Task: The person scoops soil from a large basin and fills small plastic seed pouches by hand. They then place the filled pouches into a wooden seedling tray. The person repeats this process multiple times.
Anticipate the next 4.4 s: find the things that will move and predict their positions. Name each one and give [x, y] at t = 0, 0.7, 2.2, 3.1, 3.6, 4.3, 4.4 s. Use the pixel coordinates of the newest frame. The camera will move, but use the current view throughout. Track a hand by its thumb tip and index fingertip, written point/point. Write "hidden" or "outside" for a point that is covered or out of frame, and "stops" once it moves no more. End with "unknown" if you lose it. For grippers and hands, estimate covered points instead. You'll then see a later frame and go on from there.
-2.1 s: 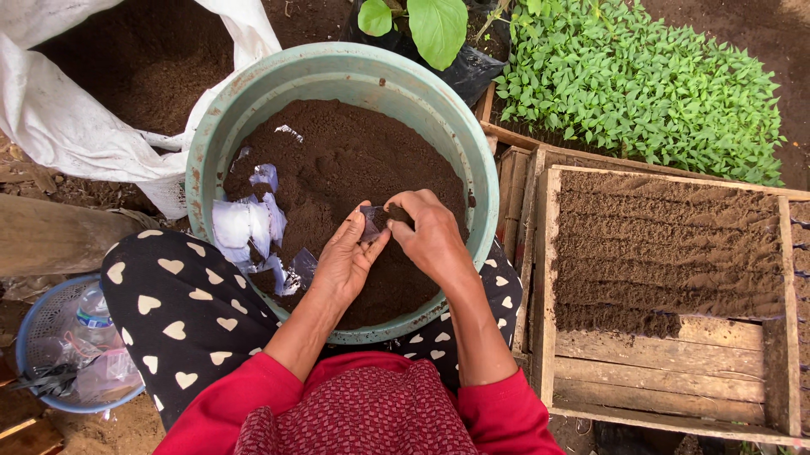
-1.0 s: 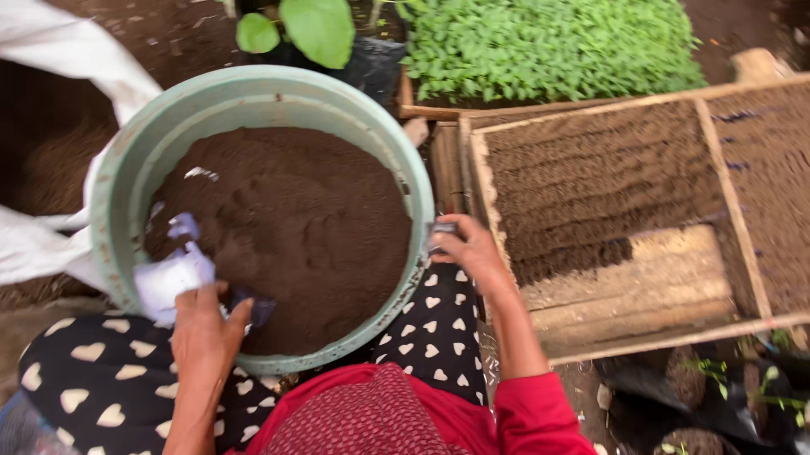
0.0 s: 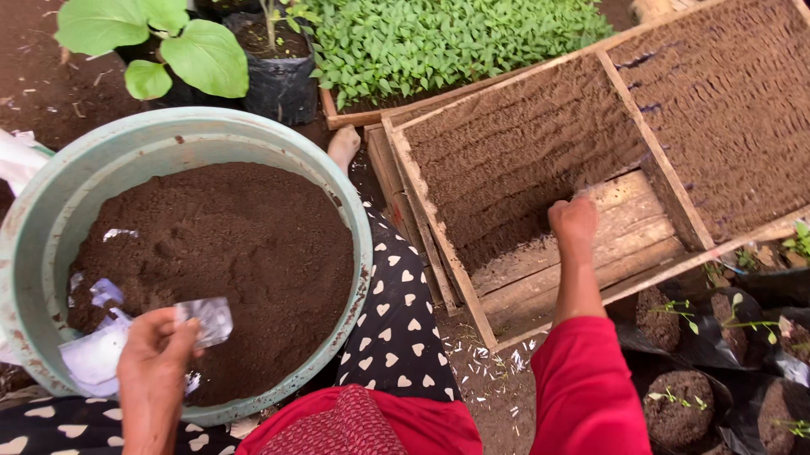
small plastic seed pouch: [205, 321] [268, 289] [253, 282] [242, 287] [242, 297] [227, 287] [220, 290]
left hand: [194, 325]/[182, 314] [256, 288]/[255, 282] [246, 286]/[249, 285] [238, 298]/[231, 283] [215, 299]/[218, 286] [213, 289]/[217, 272] [217, 288]/[222, 272]
right hand: [567, 205]/[575, 209] [288, 278]/[278, 276] [263, 234]/[263, 242] [213, 263]/[204, 272] [261, 283]/[250, 275] [252, 279]/[243, 269] [238, 283]/[228, 275]

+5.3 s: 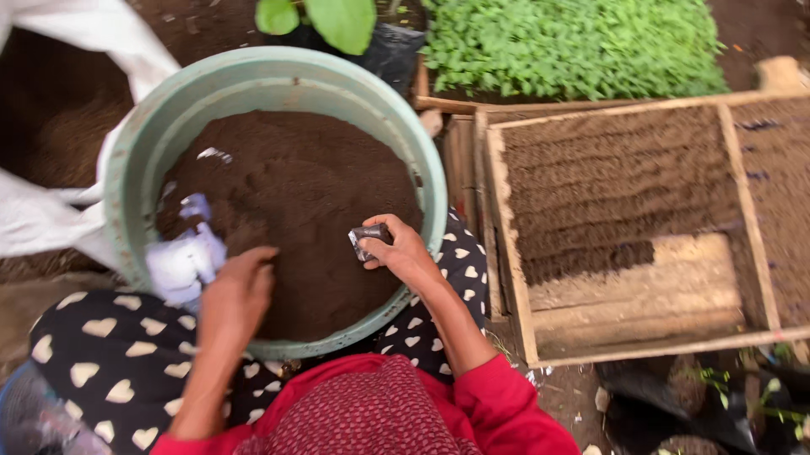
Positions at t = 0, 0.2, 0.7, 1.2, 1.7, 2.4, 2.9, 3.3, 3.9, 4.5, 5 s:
small plastic seed pouch: [370, 240] [465, 234] [666, 256] [653, 249] stops
small plastic seed pouch: hidden hidden hidden [218, 285] [241, 276] [316, 260] [319, 241] [332, 260] [331, 272] [324, 253] [324, 253]
left hand: [263, 273]/[275, 252] [221, 312]/[221, 282] [223, 305]/[211, 288] [214, 281]/[206, 269] [238, 269]/[233, 273] [310, 254]/[303, 259] [298, 233]/[298, 242] [319, 238]/[325, 252] [319, 242]/[333, 263] [325, 242]/[327, 239] [269, 266]/[269, 262]
right hand: [362, 240]/[365, 225] [461, 230]/[461, 217] [663, 261]/[669, 249] [651, 252]/[662, 241] [426, 236]/[415, 222] [339, 243]/[331, 240] [342, 243]/[336, 241] [331, 223]/[342, 244] [331, 230]/[348, 250] [345, 243]/[334, 241] [324, 254]/[343, 262]

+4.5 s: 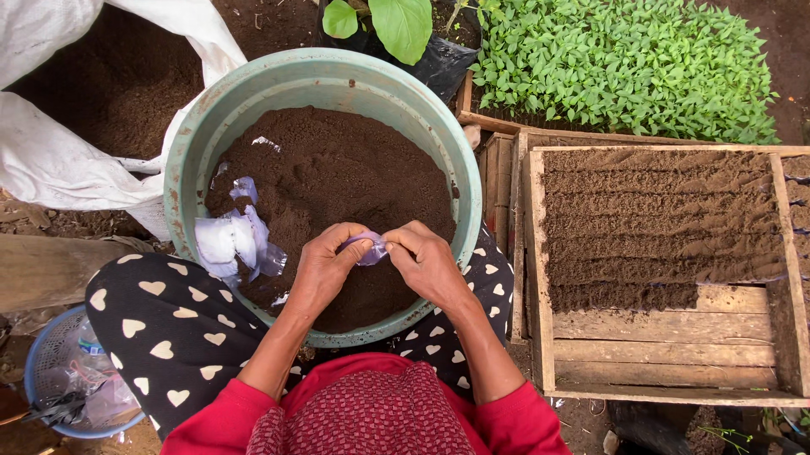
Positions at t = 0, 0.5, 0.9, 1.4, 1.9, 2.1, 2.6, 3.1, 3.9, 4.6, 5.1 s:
small plastic seed pouch: [368, 249] [368, 249] [367, 244] [364, 247] [358, 236] [358, 238] [351, 251] [340, 241] [335, 233] [354, 243] [443, 242]
spare empty plastic pouch: hidden [333, 247] [274, 284] stops
left hand: [371, 239]/[373, 237] [313, 254]/[314, 251] [363, 245]/[358, 245] [357, 241]/[360, 243] [352, 238]/[356, 237] [353, 237]/[358, 231] [345, 247]/[336, 232] [340, 247]/[337, 223] [324, 230]/[326, 212] [351, 241]/[356, 225] [296, 260]/[267, 250]
right hand: [390, 242]/[379, 239] [369, 250]/[385, 260] [363, 259]/[383, 266] [424, 189]/[426, 193] [403, 195]/[392, 208] [382, 174]/[374, 178] [356, 171]/[344, 183] [355, 240]/[347, 230] [362, 248]/[356, 233] [374, 226]/[370, 212] [435, 237]/[440, 223]

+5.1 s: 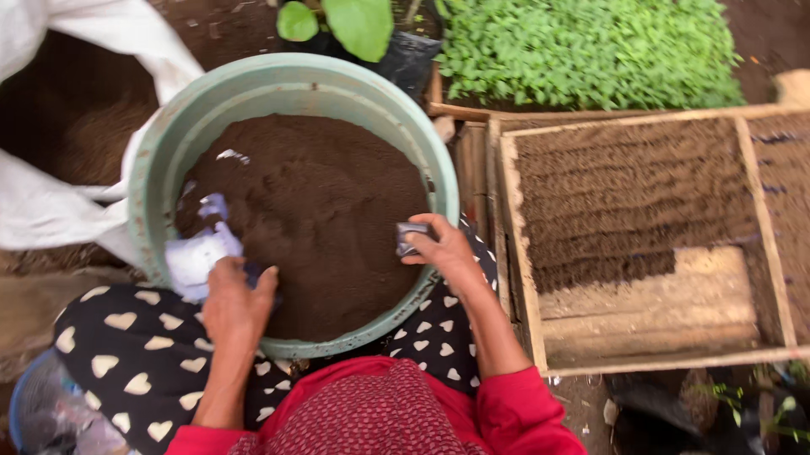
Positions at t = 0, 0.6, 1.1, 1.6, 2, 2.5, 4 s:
small plastic seed pouch: [413, 239] [700, 263] [676, 249] [680, 262] stops
small plastic seed pouch: hidden [223, 274] [284, 247] [371, 250] [371, 248] [336, 256] [329, 250]
left hand: [271, 272]/[241, 266] [229, 276]/[223, 269] [285, 254]/[271, 238] [367, 247]/[366, 241] [344, 253]/[330, 233] [325, 249]/[334, 247] [317, 251]/[317, 235]
right hand: [407, 234]/[412, 219] [690, 272]/[696, 262] [671, 250]/[671, 271] [425, 249]/[412, 240] [385, 251]/[387, 258] [351, 298]/[353, 242] [333, 229]/[319, 221]

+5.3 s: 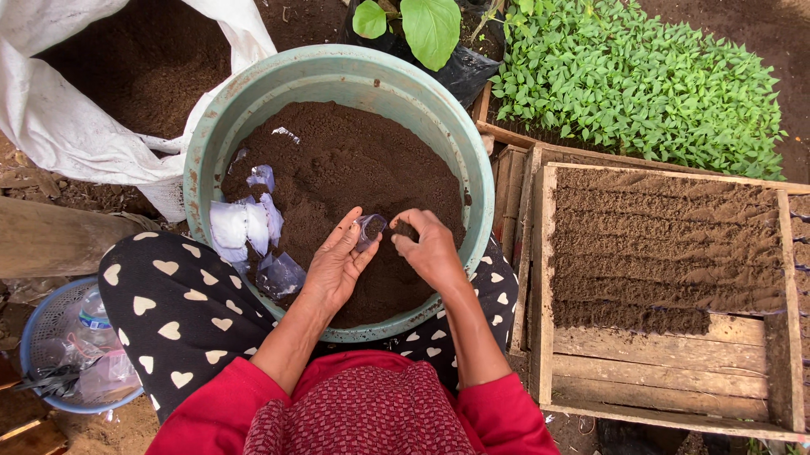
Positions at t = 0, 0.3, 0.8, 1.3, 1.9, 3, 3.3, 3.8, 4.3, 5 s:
small plastic seed pouch: [368, 231] [370, 235] [371, 240] [369, 238] [369, 240] [496, 256] [682, 318] [712, 318] stops
small plastic seed pouch: hidden hidden hidden hidden hidden hidden hidden [278, 256] [374, 249] [385, 248]
spare empty plastic pouch: [281, 274] [281, 274] [281, 274] [281, 274] [281, 274] [281, 274] hidden hidden hidden [371, 242]
left hand: [356, 228]/[358, 212] [355, 228]/[359, 214] [360, 230]/[369, 218] [357, 227]/[362, 214] [360, 231]/[366, 220] [285, 273]/[270, 248] [275, 268]/[263, 256] [275, 247]/[267, 237] [362, 241]/[361, 239] [386, 246]/[387, 236]
right hand: [398, 238]/[393, 225] [389, 235]/[380, 215] [381, 232]/[376, 223] [389, 260]/[389, 245] [386, 240]/[379, 219] [485, 246]/[488, 240] [677, 321]/[685, 308] [708, 326]/[700, 321] [671, 271]/[672, 264] [401, 245]/[403, 253]

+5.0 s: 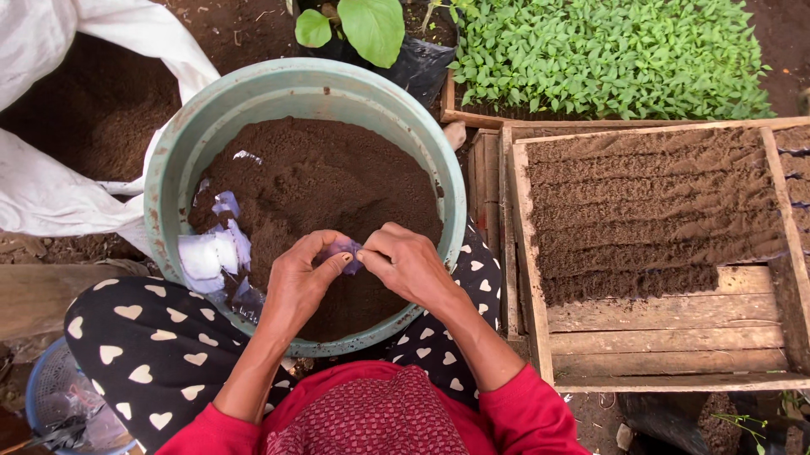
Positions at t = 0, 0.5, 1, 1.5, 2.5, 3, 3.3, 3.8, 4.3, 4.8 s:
spare empty plastic pouch: [334, 253] [270, 261] [261, 275] stops
left hand: [348, 254]/[348, 244] [260, 268]/[241, 249] [326, 258]/[334, 258] [328, 252]/[332, 247] [334, 258]/[332, 258] [331, 257]/[331, 250] [325, 255]/[325, 227] [332, 254]/[336, 239] [328, 255]/[333, 238] [340, 257]/[336, 251]
right hand: [361, 252]/[366, 259] [343, 263]/[360, 269] [335, 268]/[354, 271] [380, 234]/[404, 230] [347, 177]/[339, 183] [326, 223]/[318, 222] [344, 260]/[344, 240] [358, 245]/[347, 233] [360, 258]/[352, 251] [363, 251]/[358, 250]

